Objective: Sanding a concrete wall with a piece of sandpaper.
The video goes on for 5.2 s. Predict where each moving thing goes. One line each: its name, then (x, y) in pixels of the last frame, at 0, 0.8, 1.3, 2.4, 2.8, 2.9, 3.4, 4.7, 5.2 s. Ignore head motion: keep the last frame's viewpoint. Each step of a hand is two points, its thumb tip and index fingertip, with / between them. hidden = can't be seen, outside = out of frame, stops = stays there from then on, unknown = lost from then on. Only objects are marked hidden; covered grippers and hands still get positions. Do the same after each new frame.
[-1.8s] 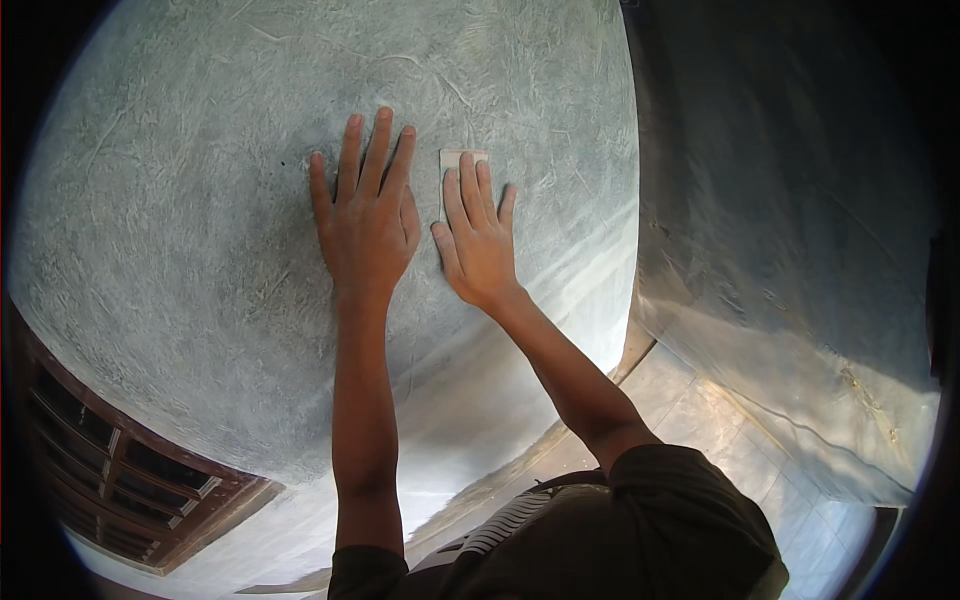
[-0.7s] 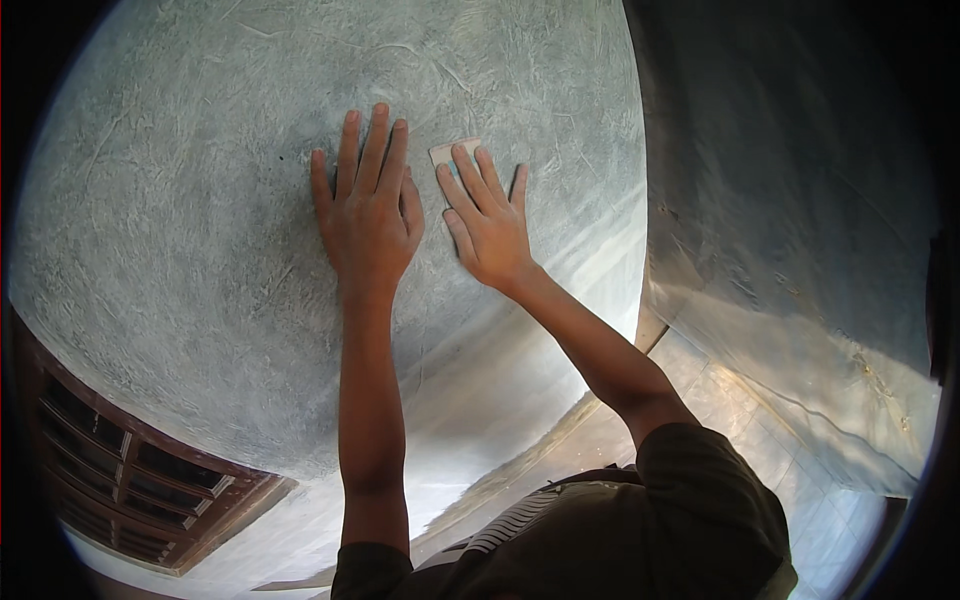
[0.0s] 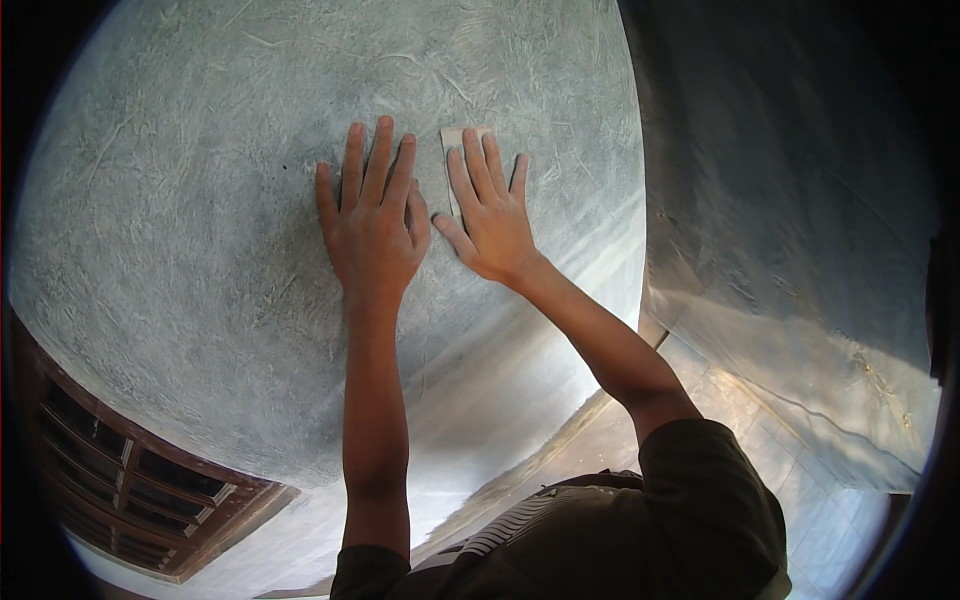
small beige sandpaper piece: (468, 148) (469, 160) (451, 119) (453, 118) (454, 112) (460, 140) (468, 167) (461, 159) (460, 155)
left hand: (406, 187)/(414, 139) (397, 190)/(406, 145) (397, 205)/(395, 153) (400, 210)/(397, 162) (399, 208)/(396, 161) (398, 210)/(395, 163) (397, 210)/(397, 164) (393, 213)/(398, 172) (391, 213)/(400, 171)
right hand: (439, 210)/(451, 150) (445, 208)/(449, 153) (443, 186)/(435, 136) (443, 181)/(439, 130) (446, 184)/(444, 128) (446, 204)/(446, 149) (428, 227)/(452, 164) (419, 224)/(448, 160) (454, 207)/(452, 157)

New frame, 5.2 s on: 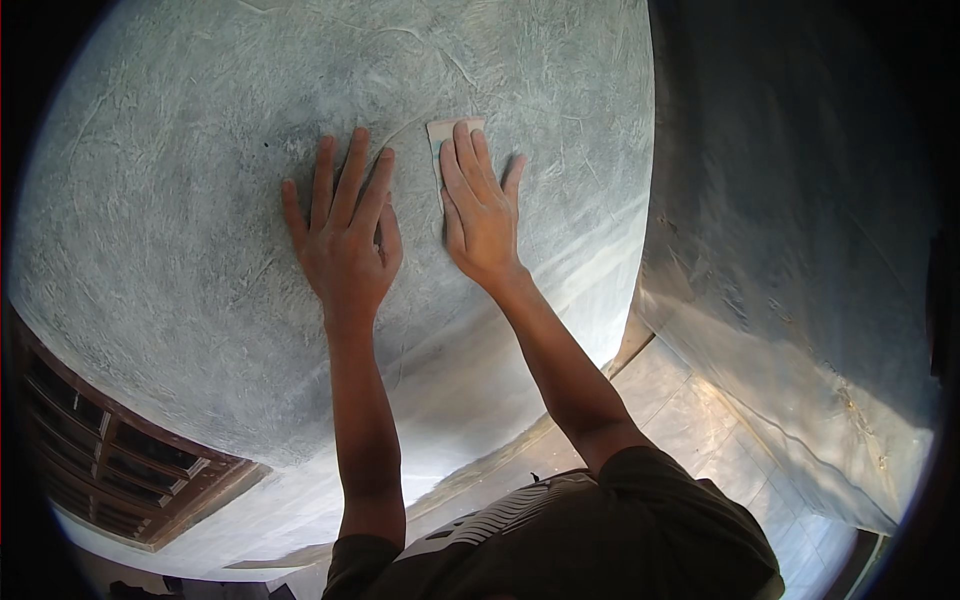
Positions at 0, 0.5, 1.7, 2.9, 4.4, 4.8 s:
small beige sandpaper piece: (456, 139) (446, 134) hidden (443, 92) (460, 176) (449, 198)
left hand: (377, 197)/(389, 153) (376, 202)/(389, 157) (378, 199)/(391, 157) (377, 198)/(389, 153) (380, 197)/(395, 156) (381, 183)/(401, 130)

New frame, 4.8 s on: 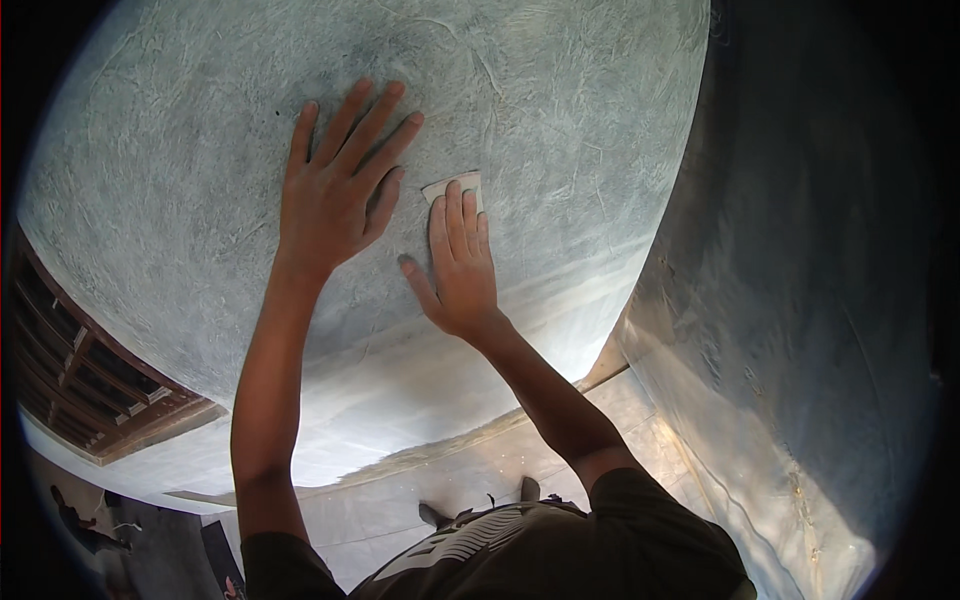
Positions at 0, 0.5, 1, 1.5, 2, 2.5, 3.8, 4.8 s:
small beige sandpaper piece: (453, 193) (484, 98) (488, 125) (479, 140) (492, 128) (459, 167) (479, 173) (469, 157)
left hand: (388, 165)/(420, 119) (338, 145)/(374, 71) (377, 190)/(400, 96) unknown
right hand: (409, 252)/(441, 186) (410, 183)/(465, 111) (414, 194)/(473, 126) (417, 207)/(470, 136) (414, 207)/(475, 139) (408, 229)/(459, 154) (422, 228)/(471, 155) (413, 246)/(455, 164)

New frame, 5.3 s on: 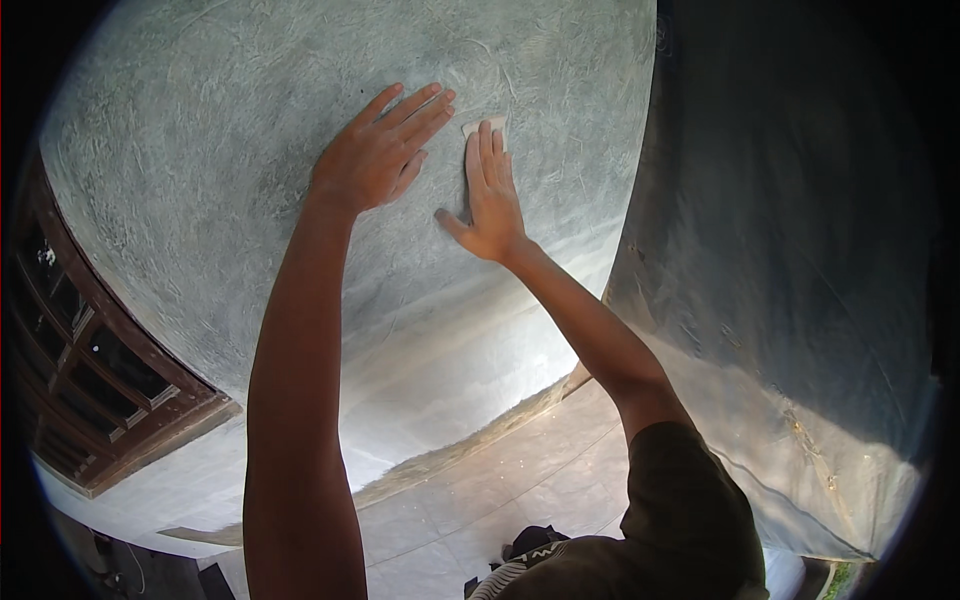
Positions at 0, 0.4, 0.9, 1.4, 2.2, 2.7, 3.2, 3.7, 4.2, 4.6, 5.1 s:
small beige sandpaper piece: (485, 135) (493, 98) (486, 149) (486, 131) (487, 100) (472, 156) (486, 90) (481, 133) (491, 101) (487, 123) (481, 151)
right hand: (436, 209)/(471, 132) (432, 185)/(478, 114) (433, 206)/(479, 144) unknown

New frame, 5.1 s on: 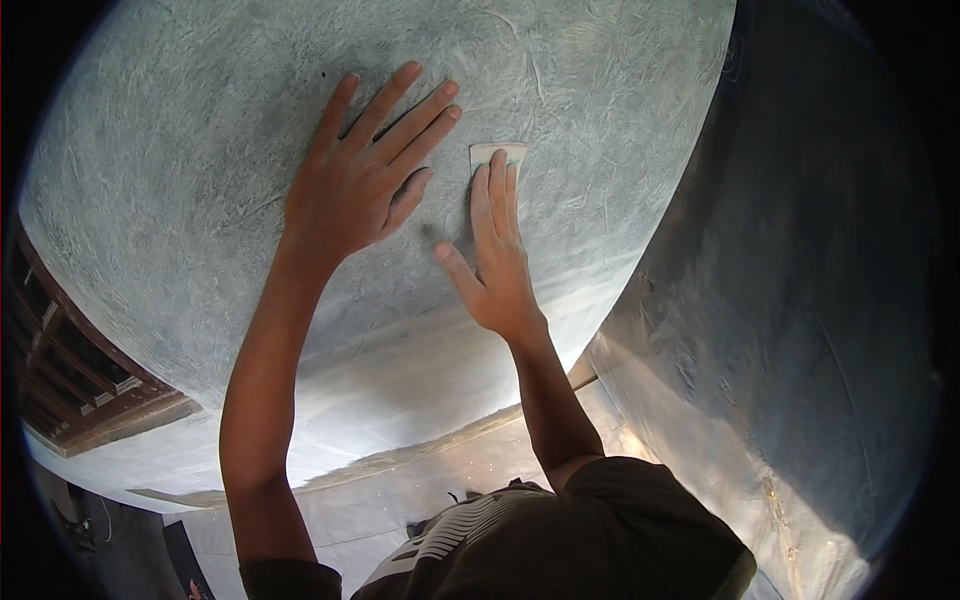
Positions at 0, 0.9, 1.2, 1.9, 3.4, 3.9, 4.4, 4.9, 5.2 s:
small beige sandpaper piece: (497, 160) (517, 66) (524, 77) hidden (519, 111) (510, 145) (535, 77) (513, 149) (516, 119)
right hand: (434, 227)/(492, 148) (431, 173)/(498, 91) (444, 183)/(502, 103) unknown

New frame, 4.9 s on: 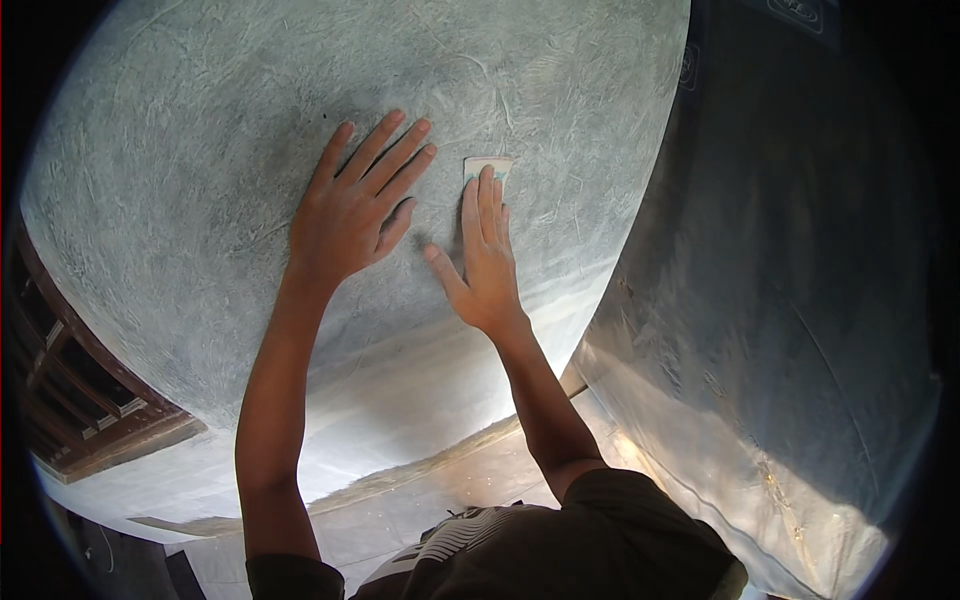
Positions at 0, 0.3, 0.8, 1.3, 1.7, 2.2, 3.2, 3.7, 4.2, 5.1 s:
small beige sandpaper piece: (486, 172) (487, 146) (494, 173) (505, 94) (474, 142) (482, 99) (490, 178) (489, 149) (484, 82) (492, 176)
right hand: (424, 229)/(481, 162) (423, 223)/(480, 154) (425, 234)/(482, 167) (476, 181)/(517, 99) (534, 137)/(523, 93) (534, 135)/(521, 96) (535, 136)/(530, 87) stops

